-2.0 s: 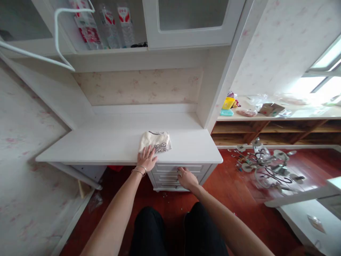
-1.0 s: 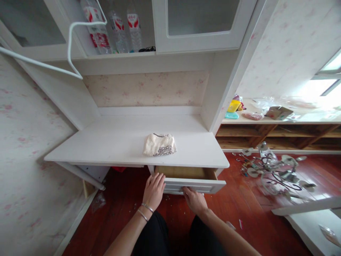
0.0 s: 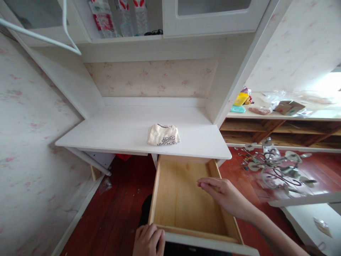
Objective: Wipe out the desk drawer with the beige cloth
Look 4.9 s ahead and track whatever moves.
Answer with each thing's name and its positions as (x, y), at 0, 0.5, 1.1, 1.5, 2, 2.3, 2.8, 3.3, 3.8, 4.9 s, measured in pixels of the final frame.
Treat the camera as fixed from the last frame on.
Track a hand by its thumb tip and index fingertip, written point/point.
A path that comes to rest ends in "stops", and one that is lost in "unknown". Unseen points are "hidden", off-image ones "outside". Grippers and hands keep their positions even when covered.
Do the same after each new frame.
beige cloth with dark print: (164, 135) (163, 135) (172, 144) (174, 143) (176, 163) (177, 174) (179, 173) (196, 176) (198, 203) (176, 172)
left hand: (160, 231)/(162, 239) (160, 226)/(162, 234) (161, 223)/(161, 231) (160, 223)/(161, 231) (161, 221)/(162, 228) stops
right hand: (203, 185)/(197, 186) (170, 152)/(168, 144) (180, 155)/(174, 148) (167, 159)/(163, 144) (178, 176)/(163, 166) (174, 188)/(165, 175) (171, 183)/(171, 174) (194, 186)/(190, 176) (200, 223)/(192, 204) (167, 180)/(167, 169)

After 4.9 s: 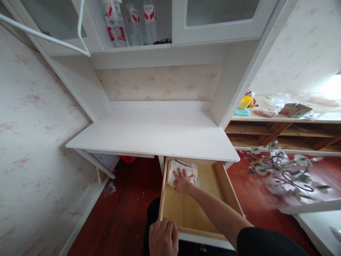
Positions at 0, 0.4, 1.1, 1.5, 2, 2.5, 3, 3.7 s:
beige cloth with dark print: (183, 174) (203, 176) (208, 207) (185, 204) (181, 180) (193, 176) (206, 193) (182, 200)
right hand: (175, 182)/(174, 172) (202, 185)/(198, 175) (217, 229)/(202, 210) (187, 225)/(178, 207) (176, 196)/(170, 181) (193, 187)/(186, 176) (210, 207)/(200, 195) (178, 223)/(171, 207)

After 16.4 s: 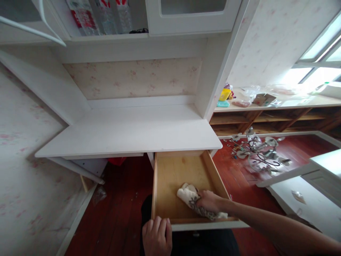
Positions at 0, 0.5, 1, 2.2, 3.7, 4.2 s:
beige cloth with dark print: (197, 201) (163, 192) (162, 174) (150, 211) (217, 177) (214, 168)
left hand: (167, 220)/(167, 228) (164, 222)/(166, 227) (163, 224)/(165, 230) (140, 234)/(138, 230) (163, 213)/(165, 211) (163, 213)/(164, 210)
right hand: (199, 205)/(199, 205) (157, 180)/(155, 183) (157, 169)/(158, 169) (157, 226)/(152, 223) (223, 186)/(210, 178) (219, 178)/(210, 171)

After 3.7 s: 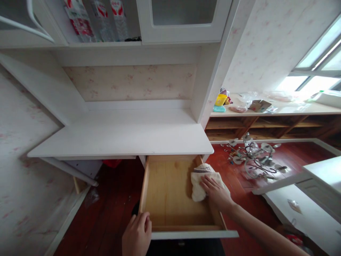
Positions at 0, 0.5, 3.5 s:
beige cloth with dark print: (207, 182) (204, 173) (144, 179)
left hand: (147, 217)/(150, 216) (147, 218)/(149, 215) (129, 236)/(130, 230)
right hand: (212, 192)/(200, 183) (208, 184)/(199, 176) (142, 194)/(133, 184)

